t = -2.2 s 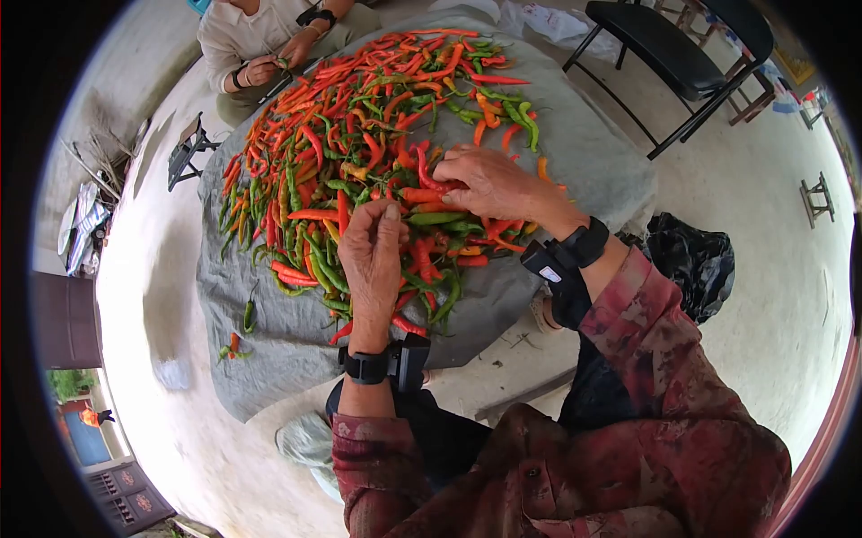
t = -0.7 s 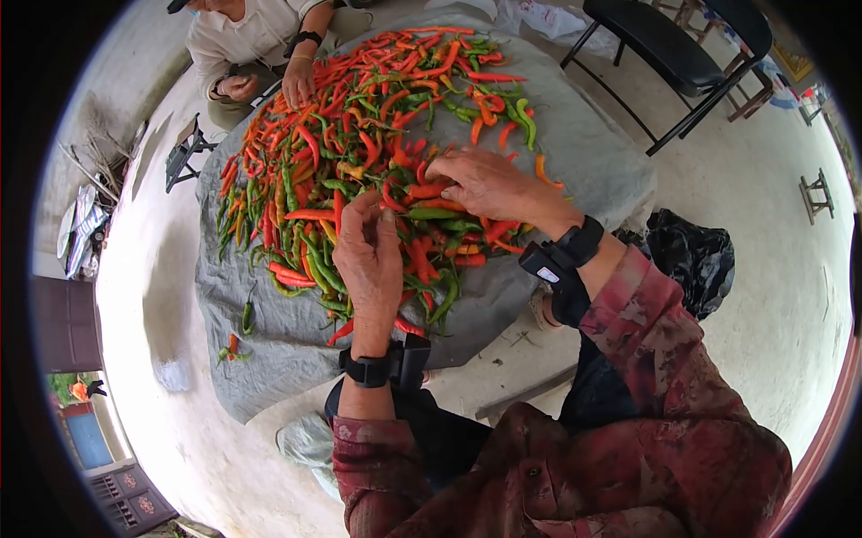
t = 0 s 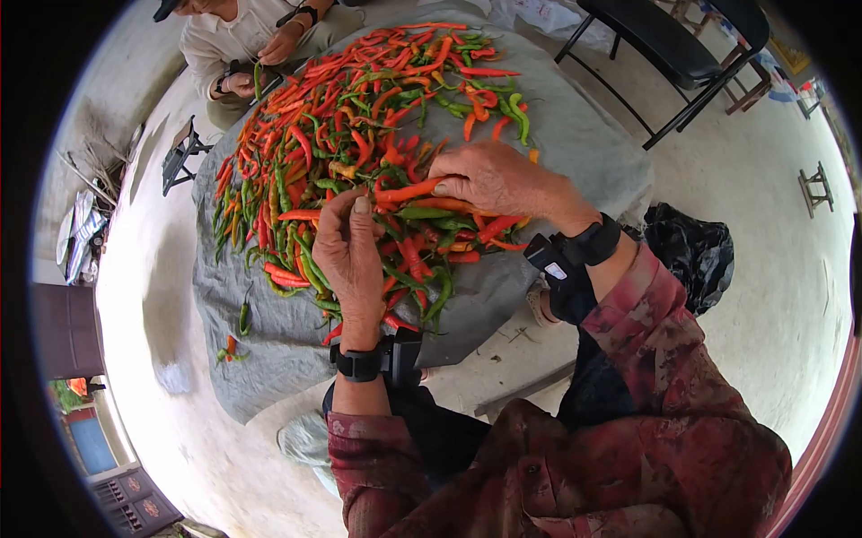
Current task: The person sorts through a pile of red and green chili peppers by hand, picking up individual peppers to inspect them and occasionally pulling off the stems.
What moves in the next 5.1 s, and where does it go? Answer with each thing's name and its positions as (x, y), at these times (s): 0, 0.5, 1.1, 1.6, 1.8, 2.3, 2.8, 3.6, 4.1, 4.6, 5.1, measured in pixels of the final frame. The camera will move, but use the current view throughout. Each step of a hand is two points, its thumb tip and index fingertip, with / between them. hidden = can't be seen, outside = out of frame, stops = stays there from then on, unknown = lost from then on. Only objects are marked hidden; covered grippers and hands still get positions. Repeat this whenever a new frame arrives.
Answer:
long orange-red chili pepper: (408, 192) (472, 123) hidden hidden hidden hidden hidden hidden hidden hidden hidden
yellow-green chili pepper: (438, 203) (437, 204) (459, 167) (474, 112) (474, 112) (474, 112) hidden hidden hidden hidden hidden
curled orange chili pepper: hidden hidden hidden hidden hidden hidden hidden hidden hidden (387, 202) (431, 155)
wrinkled red-orange chili pepper: hidden hidden hidden (471, 132) (440, 138) (414, 188) (394, 204) hidden hidden hidden hidden
left hand: (364, 200)/(365, 193) (401, 221)/(399, 210) (395, 224)/(396, 204) (411, 229)/(411, 209) (408, 228)/(409, 209) (396, 204)/(376, 179) (362, 210)/(370, 192) (308, 242)/(313, 226) (347, 226)/(336, 223) (363, 222)/(357, 223) (341, 207)/(350, 205)
right hand: (442, 189)/(446, 178) (463, 188)/(465, 182) (440, 138)/(433, 136) (471, 172)/(466, 161) (467, 150)/(467, 137) (438, 187)/(431, 173) (420, 201)/(402, 189) (416, 162)/(411, 131) (390, 231)/(369, 187) (409, 213)/(381, 189) (441, 169)/(425, 148)

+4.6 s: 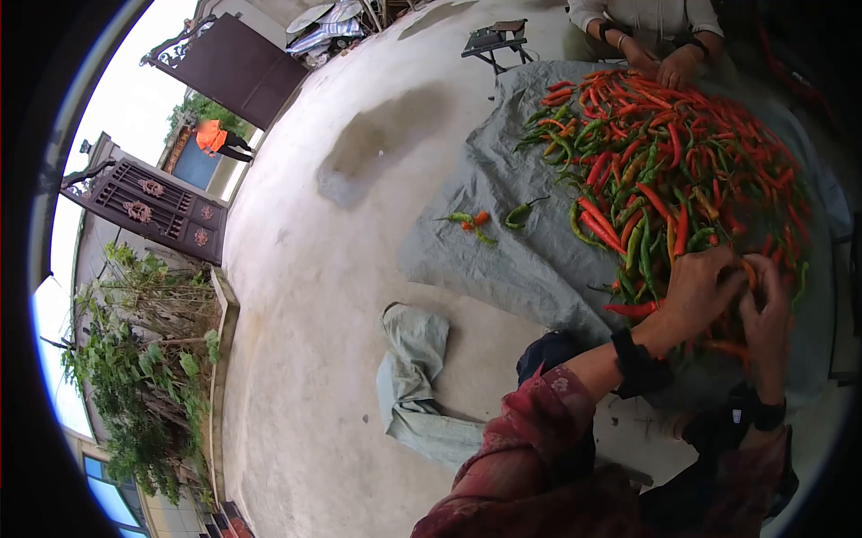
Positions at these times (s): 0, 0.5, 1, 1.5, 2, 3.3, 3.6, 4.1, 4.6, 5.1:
curled orange chili pepper: (748, 273) (779, 270) (809, 265) (833, 261) stops
thick green chili pepper: (738, 292) (738, 292) (736, 286) (794, 242) hidden hidden hidden hidden hidden hidden
slender red chili pepper: hidden hidden hidden (764, 292) (763, 263) (799, 243) (799, 243) (799, 243) (799, 243) hidden
small orange chili pepper: hidden hidden hidden hidden hidden (770, 269) (756, 282) (810, 275) hidden hidden
bright red chili pepper: hidden hidden hidden hidden hidden hidden (753, 294) (754, 280) (797, 273) (807, 272)
left hand: (737, 272)/(731, 268) (735, 249)/(733, 251) (735, 274)/(738, 266) (730, 274)/(730, 266) (728, 281)/(732, 273) (739, 288)/(742, 270) (753, 272)/(751, 264) (732, 252)/(737, 246) (730, 252)/(733, 243) (752, 295)/(751, 286)
right hand: (749, 292)/(748, 260) (779, 286)/(782, 264) (748, 304)/(752, 296) (799, 265)/(801, 258) (753, 281)/(760, 283) (774, 278)/(771, 270) (760, 288)/(755, 281) (771, 278)/(776, 258) (785, 266)/(792, 264) (775, 286)/(768, 298)

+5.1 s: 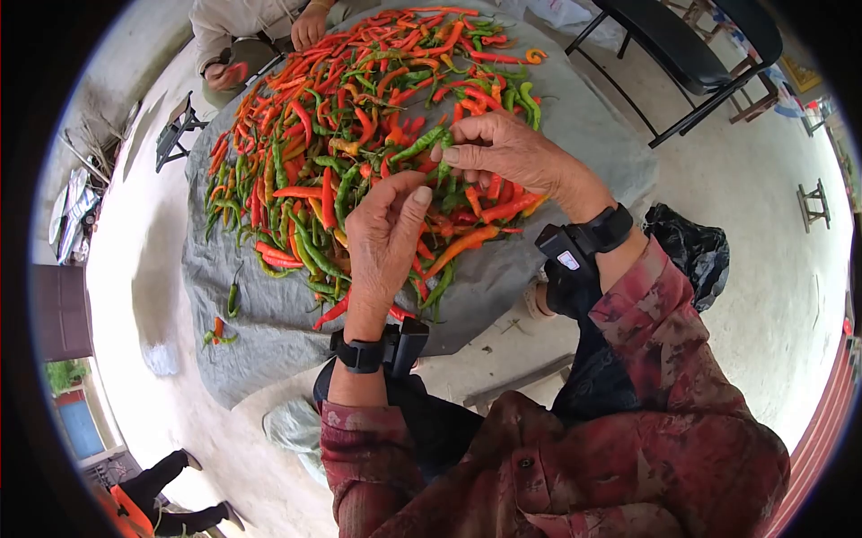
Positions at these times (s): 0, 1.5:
long green chili pepper: (423, 143) (450, 106)
left hand: (422, 191)/(421, 181) (407, 207)/(403, 197)
right hand: (441, 157)/(457, 170) (468, 93)/(473, 83)

